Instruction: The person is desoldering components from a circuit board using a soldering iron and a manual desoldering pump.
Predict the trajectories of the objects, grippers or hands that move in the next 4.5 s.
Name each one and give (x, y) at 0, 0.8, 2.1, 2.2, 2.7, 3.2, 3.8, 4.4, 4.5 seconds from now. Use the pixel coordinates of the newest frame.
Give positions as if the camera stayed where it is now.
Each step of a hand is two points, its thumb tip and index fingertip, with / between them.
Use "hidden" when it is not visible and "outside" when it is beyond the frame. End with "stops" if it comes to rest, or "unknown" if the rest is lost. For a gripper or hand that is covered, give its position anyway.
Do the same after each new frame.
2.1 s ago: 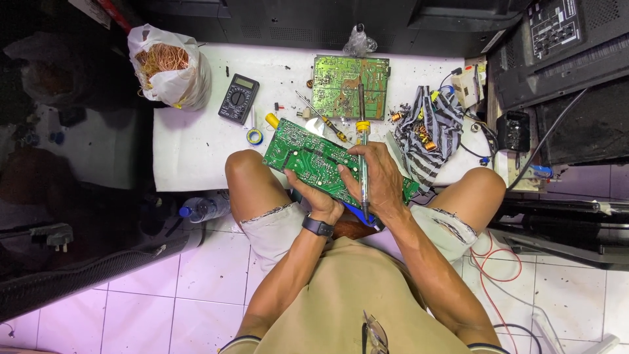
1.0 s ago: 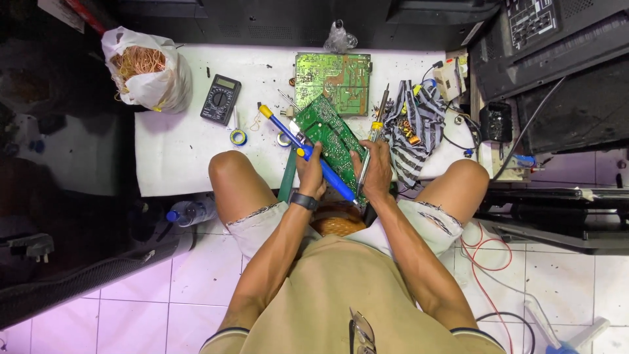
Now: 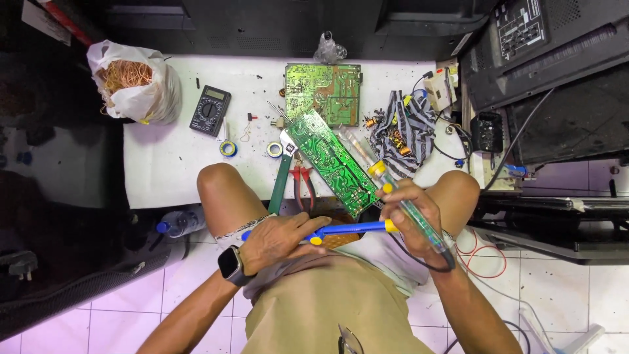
soldering iron with yellow collar: (390, 186) (387, 203) (387, 181) (381, 182) (374, 179) stops
blue and yellow desoldering pump: (319, 233) (322, 245) (276, 142) (282, 146) (285, 158) (287, 163) stops
left hand: (322, 251)/(328, 219) (339, 275)/(330, 241) (292, 151)/(283, 136) (299, 151)/(284, 137) (303, 166)/(289, 145) (306, 172)/(292, 150) stops
right hand: (394, 212)/(386, 200) (398, 243)/(390, 222) (386, 179)/(383, 170) (381, 179)/(377, 172) (373, 178)/(368, 170) stops

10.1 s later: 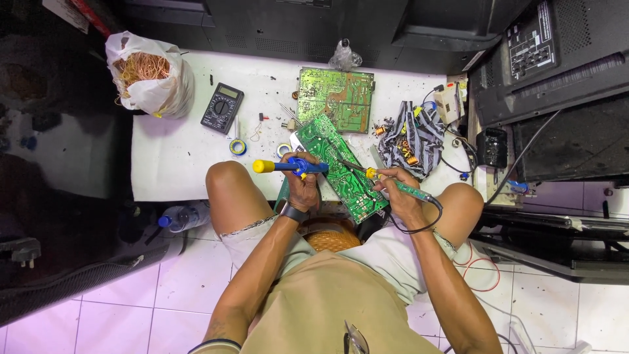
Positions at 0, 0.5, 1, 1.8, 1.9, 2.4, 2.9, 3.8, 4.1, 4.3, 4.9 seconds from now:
long dark green circuit board: (341, 168) (341, 168) (341, 168) (341, 168) (341, 168) (341, 168) (338, 167) (333, 159) (322, 162) (317, 166) (314, 168)
soldering iron with yellow collar: (383, 179) (384, 179) (383, 174) (385, 174) (386, 174) (393, 186) (374, 174) (380, 182) (373, 184) (368, 187) (359, 190)
blue and yellow desoldering pump: (293, 166) (292, 167) (297, 164) (312, 142) (314, 141) (337, 166) (301, 174) (288, 168) (252, 131) stops
left hand: (312, 174)/(298, 152) (311, 174)/(298, 152) (314, 172)/(302, 150) (328, 152)/(317, 131) (330, 153)/(319, 132) (350, 175)/(338, 150) (317, 168)/(311, 167) (306, 164)/(303, 163) (289, 166)/(311, 152) (286, 171)/(318, 149) (284, 166)/(315, 148)
right hand: (382, 177)/(375, 171) (383, 177)/(377, 171) (379, 173)/(373, 167) (381, 173)/(375, 166) (381, 174)/(374, 167) (394, 185)/(389, 176) (346, 194)/(365, 168) (345, 210)/(369, 180) (340, 219)/(363, 184) (339, 222)/(357, 184) (332, 224)/(347, 187)

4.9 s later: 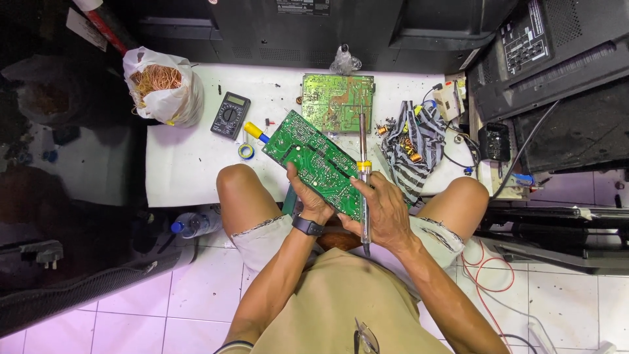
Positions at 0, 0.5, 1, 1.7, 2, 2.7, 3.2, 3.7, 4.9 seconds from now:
long dark green circuit board: (319, 166) (318, 167) (318, 169) (324, 174) (329, 179) (342, 188) (329, 191) stops
soldering iron with yellow collar: (364, 182) (360, 184) (361, 186) (368, 179) (367, 179) (366, 179) (342, 179) (373, 187) (404, 251)
blue and yellow desoldering pump: (258, 134) (250, 138) (254, 134) (254, 145) (257, 149) (300, 209) (294, 218) (310, 218) (349, 278)
left hand: (291, 164)/(320, 147) (293, 161)/(320, 145) (293, 163)/(321, 147) (291, 175)/(311, 157) (290, 175)/(309, 160) (315, 200)/(309, 200) (310, 211)/(305, 209) (332, 228)/(328, 223) (368, 291)/(357, 266)
right hand: (339, 216)/(352, 179) (335, 218)/(348, 183) (336, 219)/(349, 184) (349, 217)/(355, 181) (354, 218)/(354, 181) (362, 214)/(357, 183) (346, 210)/(334, 183) (361, 211)/(362, 189) (417, 291)/(404, 258)

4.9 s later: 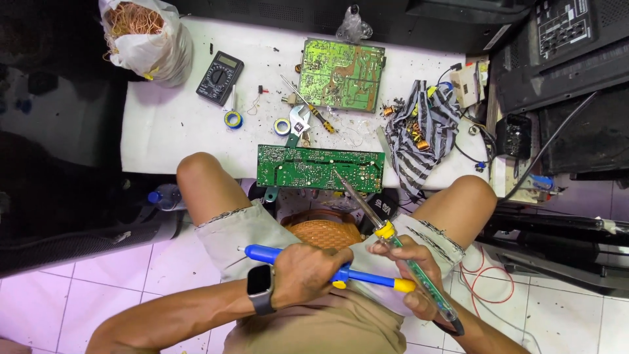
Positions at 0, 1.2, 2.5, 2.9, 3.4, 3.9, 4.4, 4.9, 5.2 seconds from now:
long dark green circuit board: (320, 168) (320, 168) (316, 165) (317, 167) (339, 154) (338, 154) (335, 151) stops
soldering iron with yellow collar: (395, 246) (383, 184) (363, 189) (368, 180) (372, 170) (358, 194) (355, 192) (360, 187) (357, 190)
blue and yellow desoldering pump: (329, 271) (304, 178) (206, 155) (264, 150) (279, 142) stops
left hand: (350, 289)/(340, 259) (316, 205)/(313, 170) (222, 166)/(218, 142) (283, 162)/(265, 152) (295, 155)/(277, 148) (297, 156)/(276, 145) (299, 160)/(278, 141) stops
right hand: (406, 296)/(394, 254) (382, 197)/(381, 183) (362, 195)/(362, 183) (368, 187)/(370, 172) (368, 175)/(370, 163) (351, 199)/(351, 188) (351, 197)/(349, 187) (355, 192)/(362, 179) (351, 195)/(358, 185)

